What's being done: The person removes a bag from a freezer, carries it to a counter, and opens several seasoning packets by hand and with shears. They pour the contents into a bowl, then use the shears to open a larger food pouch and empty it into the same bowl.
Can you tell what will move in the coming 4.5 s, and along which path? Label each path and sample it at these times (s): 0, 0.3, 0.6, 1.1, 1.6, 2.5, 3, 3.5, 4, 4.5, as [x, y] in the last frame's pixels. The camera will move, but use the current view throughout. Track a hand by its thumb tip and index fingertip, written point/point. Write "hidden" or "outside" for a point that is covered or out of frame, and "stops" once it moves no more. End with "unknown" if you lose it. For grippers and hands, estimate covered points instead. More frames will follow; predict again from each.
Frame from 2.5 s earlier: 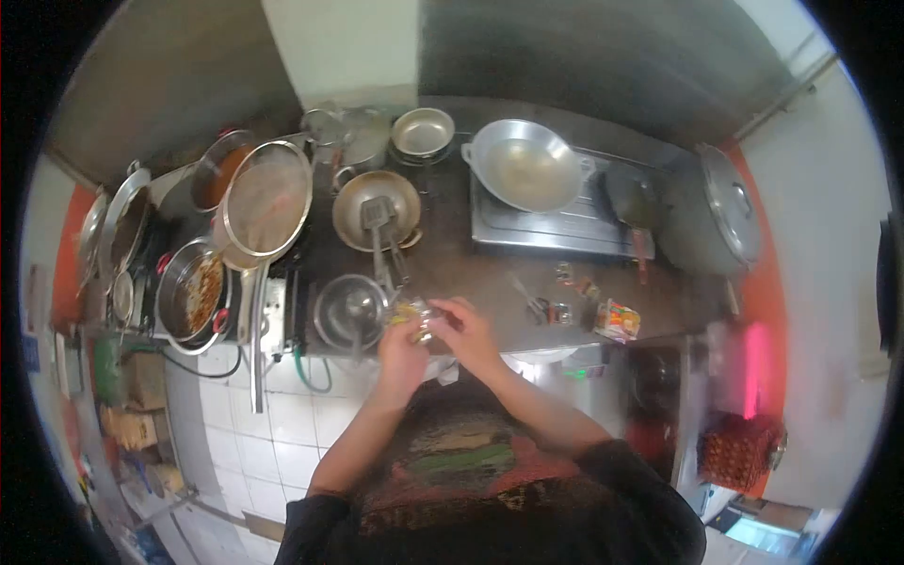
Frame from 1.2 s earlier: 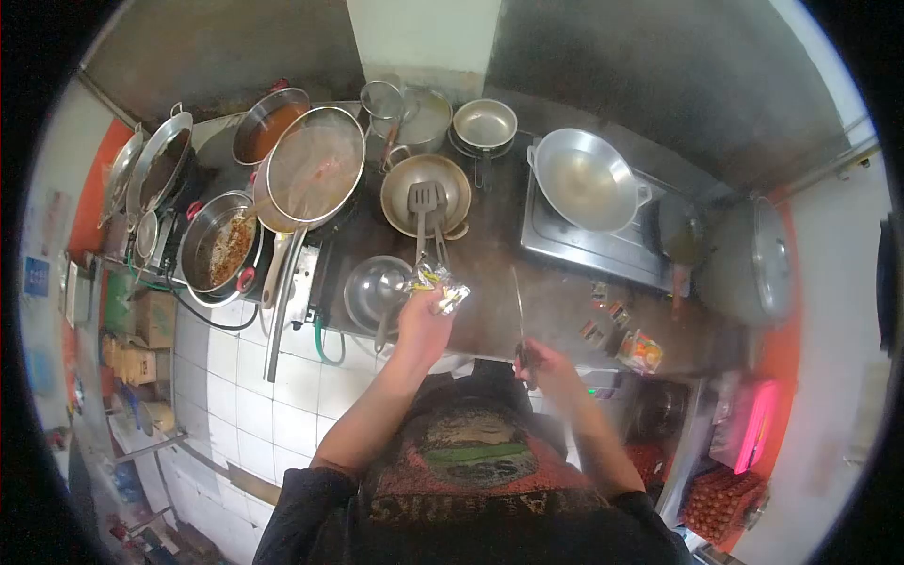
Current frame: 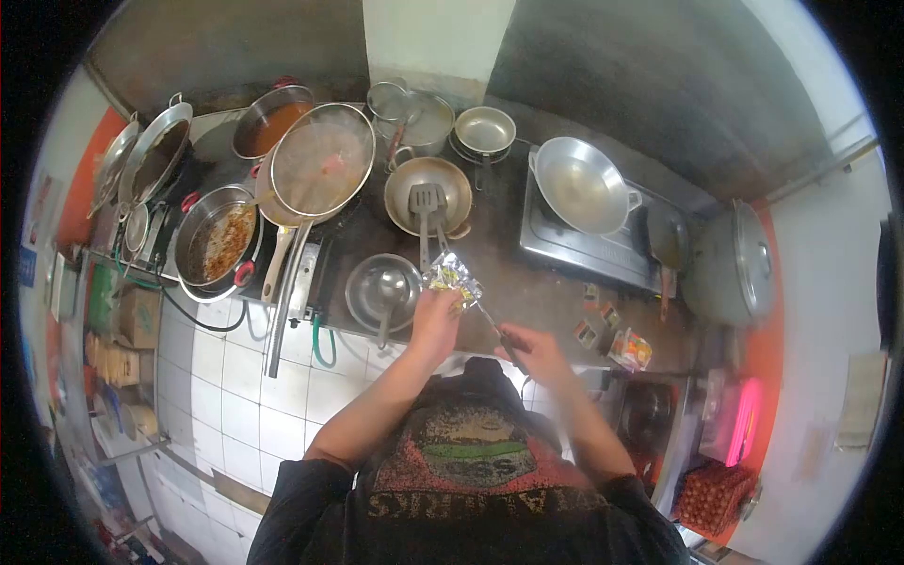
silver foil seasoning packets: [453, 278] [467, 285] [483, 295] [494, 313] [478, 311] [323, 334] [350, 308] [366, 285] [382, 286] [382, 288]
black-handled kitchen shears: [500, 336] [508, 337] [513, 341] [509, 335] [513, 321] [519, 301] stops
steel ladle: [390, 299] [390, 299] [390, 299] [390, 299] [390, 299] [382, 292] [460, 299] [474, 290] [466, 285] [466, 285]
left hand: [455, 292]/[453, 281] [469, 298]/[467, 288] [483, 307]/[486, 300] [494, 319]/[500, 318] [483, 316]/[486, 315] [325, 335]/[326, 331] [353, 311]/[359, 305] [372, 294]/[368, 286] [376, 292]/[378, 285] [377, 292]/[378, 284]
right hand: [497, 352]/[499, 329] [501, 349]/[503, 329] [504, 346]/[508, 330] [503, 334]/[504, 331] [525, 319]/[526, 310] [376, 335]/[376, 340] [493, 350]/[497, 356] [477, 334]/[481, 336] [394, 294]/[388, 271] [395, 291]/[386, 280]

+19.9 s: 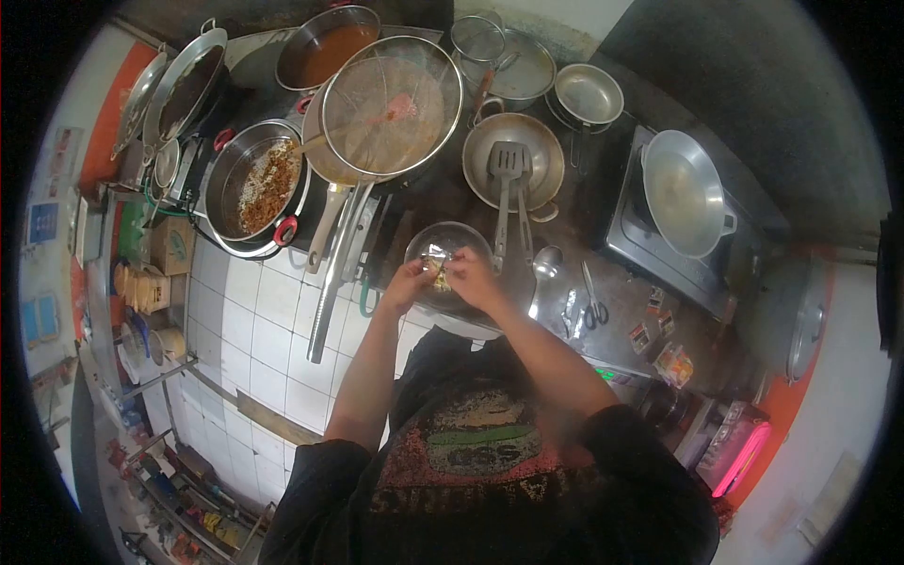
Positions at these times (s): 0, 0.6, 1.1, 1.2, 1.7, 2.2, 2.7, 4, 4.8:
silver foil seasoning packets: [436, 267] [436, 263] [442, 267] [463, 285] [565, 318] stops
clear oil and sauce sachets: [640, 336] [640, 336] [640, 336] [640, 336] [640, 336] [642, 336] [651, 326] [603, 313] [590, 304]
left hand: [435, 271]/[439, 267] [433, 262]/[437, 260] [443, 266]/[444, 265] [465, 284]/[464, 284] [499, 318]/[495, 313] [528, 327]/[523, 323] [650, 323]/[643, 317] [594, 302]/[595, 303] [579, 282]/[573, 286]
right hand: [448, 277]/[444, 266] [445, 272]/[449, 261] [461, 277]/[466, 261] [468, 287]/[470, 276] [578, 314]/[580, 312] [645, 342]/[648, 349] [660, 324]/[654, 319] [606, 308]/[611, 303] [604, 295]/[603, 295]

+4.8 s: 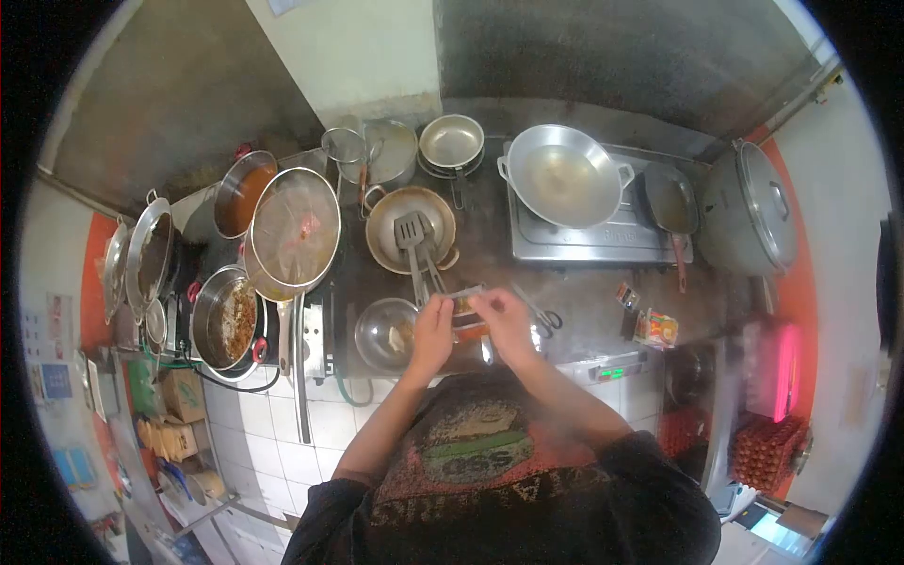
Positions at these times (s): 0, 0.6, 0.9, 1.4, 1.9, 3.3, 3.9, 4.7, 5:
clear oil and sauce sachets: [468, 314] [436, 346] [447, 334] [438, 343] hidden [435, 330] [431, 309] [425, 280] [426, 280]
left hand: [449, 301]/[451, 306] [425, 322]/[430, 330] [446, 331]/[432, 317] [440, 330]/[445, 336] [450, 322]/[444, 324] [433, 312]/[429, 312] [417, 305]/[421, 289] [440, 288]/[419, 270] [441, 289]/[423, 271]
right hand: [475, 300]/[477, 301] [531, 287]/[529, 279] [525, 297]/[524, 288] [516, 301]/[515, 290] [478, 311]/[473, 300] [443, 311]/[446, 306] [454, 291]/[459, 289] [452, 279]/[453, 271] [452, 277]/[452, 272]

